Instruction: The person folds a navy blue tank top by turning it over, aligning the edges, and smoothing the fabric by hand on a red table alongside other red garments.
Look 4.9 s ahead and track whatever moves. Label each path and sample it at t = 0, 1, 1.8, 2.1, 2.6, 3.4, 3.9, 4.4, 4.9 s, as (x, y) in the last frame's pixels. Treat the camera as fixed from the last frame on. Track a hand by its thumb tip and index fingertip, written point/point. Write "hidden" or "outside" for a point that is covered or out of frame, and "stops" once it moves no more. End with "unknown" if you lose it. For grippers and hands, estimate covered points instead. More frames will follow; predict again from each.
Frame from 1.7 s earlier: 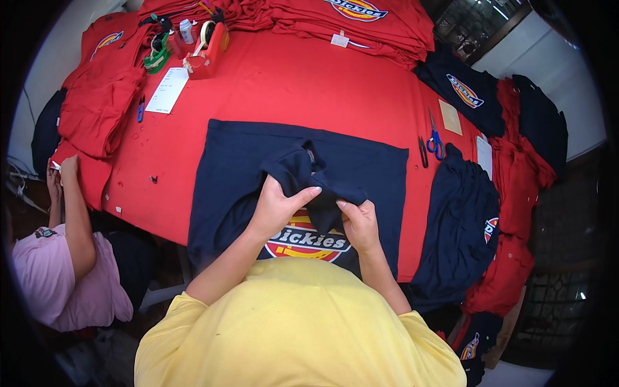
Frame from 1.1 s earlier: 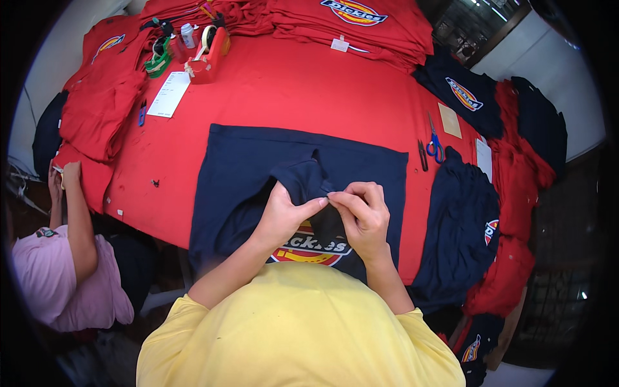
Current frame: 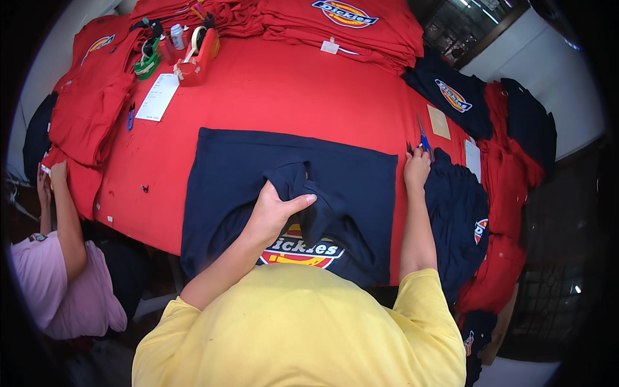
navy Dickies tank top: (295, 203) (293, 201) (290, 200) (289, 199) (283, 199) (291, 200) (295, 207) (290, 226) (288, 235)
black thread snips: (410, 150) (333, 197) (343, 173) (407, 140) (410, 146) stops
left hand: (310, 200)/(301, 171) (314, 202)/(304, 173) (312, 192)/(304, 162) (266, 147)/(264, 143) (208, 131)/(207, 128) (222, 122)/(222, 115) (206, 122)/(203, 115) (171, 207)/(167, 203) (172, 220)/(172, 218)
right hand: (410, 154)/(416, 150) (338, 205)/(334, 186) (329, 175)/(334, 163) (405, 144)/(412, 135) (339, 140)/(335, 137) (321, 112)/(311, 107) (390, 158)/(395, 158) (408, 234)/(410, 231) (403, 239)/(402, 233)

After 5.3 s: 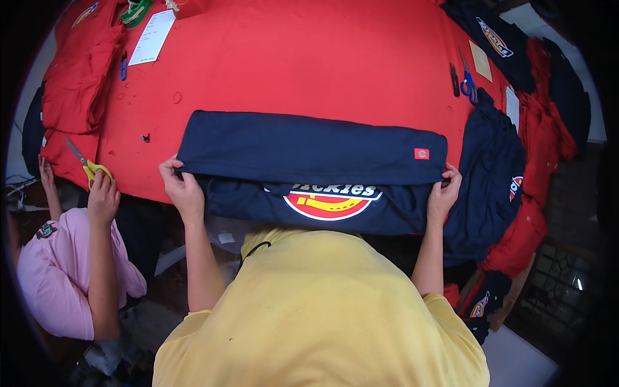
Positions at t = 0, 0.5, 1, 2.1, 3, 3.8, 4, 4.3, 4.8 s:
navy Dickies tank top: (311, 174) (321, 171) (321, 144) (533, 63) (495, 33) stops
navy Dickies tank top: (488, 179) (488, 179) (488, 179) (488, 179) (497, 177) (341, 174) (325, 177) (318, 174) (342, 226)
left hand: (182, 168)/(178, 164) (177, 160)/(172, 154) (213, 217)/(198, 194) unknown
right hand: (442, 182)/(444, 176) (443, 174)/(447, 169) (412, 237)/(421, 223) unknown

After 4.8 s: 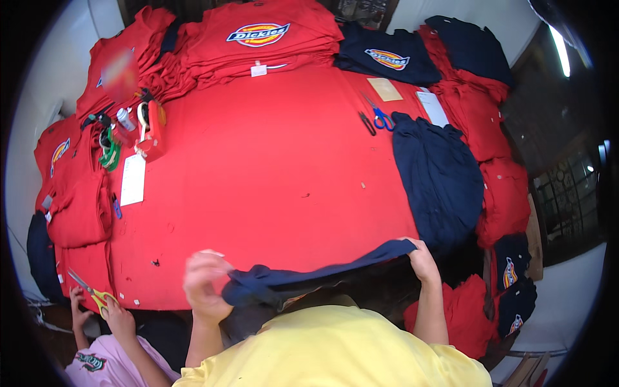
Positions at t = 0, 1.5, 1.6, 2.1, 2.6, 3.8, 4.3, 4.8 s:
navy Dickies tank top: (314, 276) (326, 289) (337, 282) (302, 204) (295, 192) (296, 195) (303, 204) (295, 180)
left hand: (241, 275)/(228, 272) (212, 331)/(219, 311) (188, 331)/(174, 295) (219, 159)/(230, 156) (204, 133)/(218, 135) (311, 222)/(306, 185) (189, 191)/(200, 182) (176, 167)/(190, 154)
right hand: (399, 247)/(392, 247) (458, 239)/(444, 231) (488, 229)/(475, 221) (356, 125)/(340, 130) (341, 105)/(330, 110) (327, 217)/(301, 185) (391, 135)/(370, 135) (406, 118)/(386, 114)

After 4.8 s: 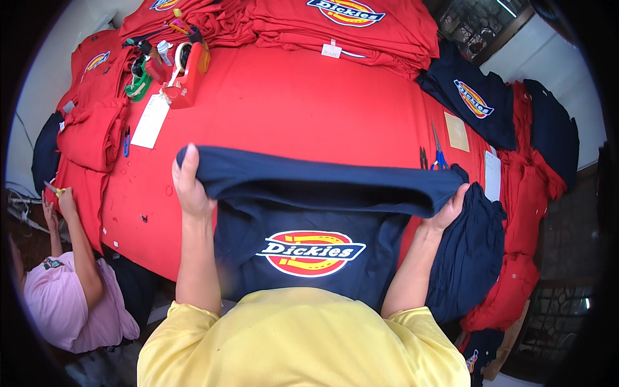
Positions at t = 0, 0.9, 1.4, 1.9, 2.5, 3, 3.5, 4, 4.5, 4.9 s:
navy Dickies tank top: (311, 227) (302, 232) (316, 237) (319, 239) (314, 234) (302, 234) (305, 227) (299, 227) (307, 232) (307, 233)
left hand: (184, 145)/(208, 130) (228, 259)/(225, 252) (254, 260)/(266, 248) (265, 268)/(265, 257) (207, 228)/(205, 221) (314, 254)/(318, 242) (318, 218)/(318, 205) (272, 145)/(269, 142) (350, 250)/(349, 240) (283, 233)/(276, 222)
right hand: (466, 186)/(449, 171) (251, 136)/(250, 121) (282, 266)/(281, 259) (307, 256)/(304, 252) (375, 127)/(385, 121) (347, 239)/(354, 234) (347, 240)/(350, 233) (356, 233)/(359, 228) (394, 234)/(391, 225) (371, 250)/(372, 244)

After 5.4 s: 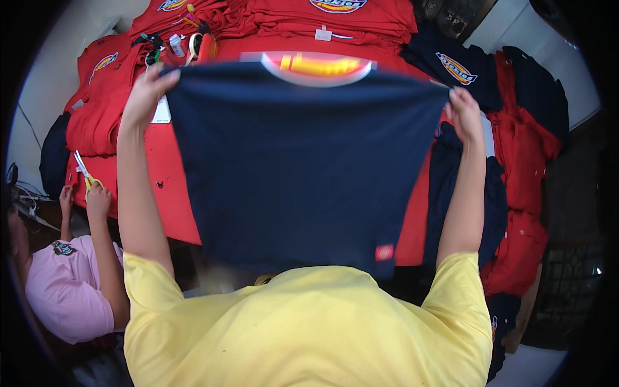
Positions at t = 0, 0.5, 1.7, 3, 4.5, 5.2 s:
navy Dickies tank top: (305, 160) (309, 113) (306, 113) (312, 119) stops
left hand: (175, 74)/(178, 68) (229, 180)/(219, 161) (223, 181)/(217, 167) (203, 176)/(196, 169) (214, 169)/(210, 165) (241, 120)/(234, 101)
right hand: (451, 91)/(447, 88) (401, 191)/(395, 175) (385, 179)/(391, 172) (418, 194)/(420, 183) (405, 163)/(409, 167) (417, 113)/(414, 104)

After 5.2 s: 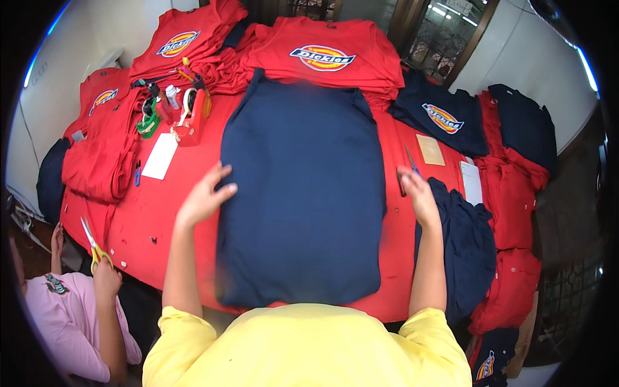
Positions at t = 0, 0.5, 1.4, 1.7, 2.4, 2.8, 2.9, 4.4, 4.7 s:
navy Dickies tank top: (302, 192) (304, 199) (294, 200) (292, 201) (291, 239) (296, 237) (290, 201) (301, 233) (301, 232)
left hand: (233, 188)/(226, 166) (217, 258)/(232, 237) (203, 231)/(203, 231) (207, 265)/(202, 255) (124, 253)/(117, 249) (139, 155)/(134, 153) (124, 130)/(121, 128) (248, 167)/(246, 164) (248, 168)/(243, 167)
right hand: (405, 178)/(402, 167) (373, 267)/(359, 247) (392, 231)/(395, 227) (392, 243)/(395, 239) (482, 237)/(482, 235) (478, 175)/(480, 169) (497, 161)/(498, 154) (362, 166)/(362, 166) (357, 164)/(361, 166)

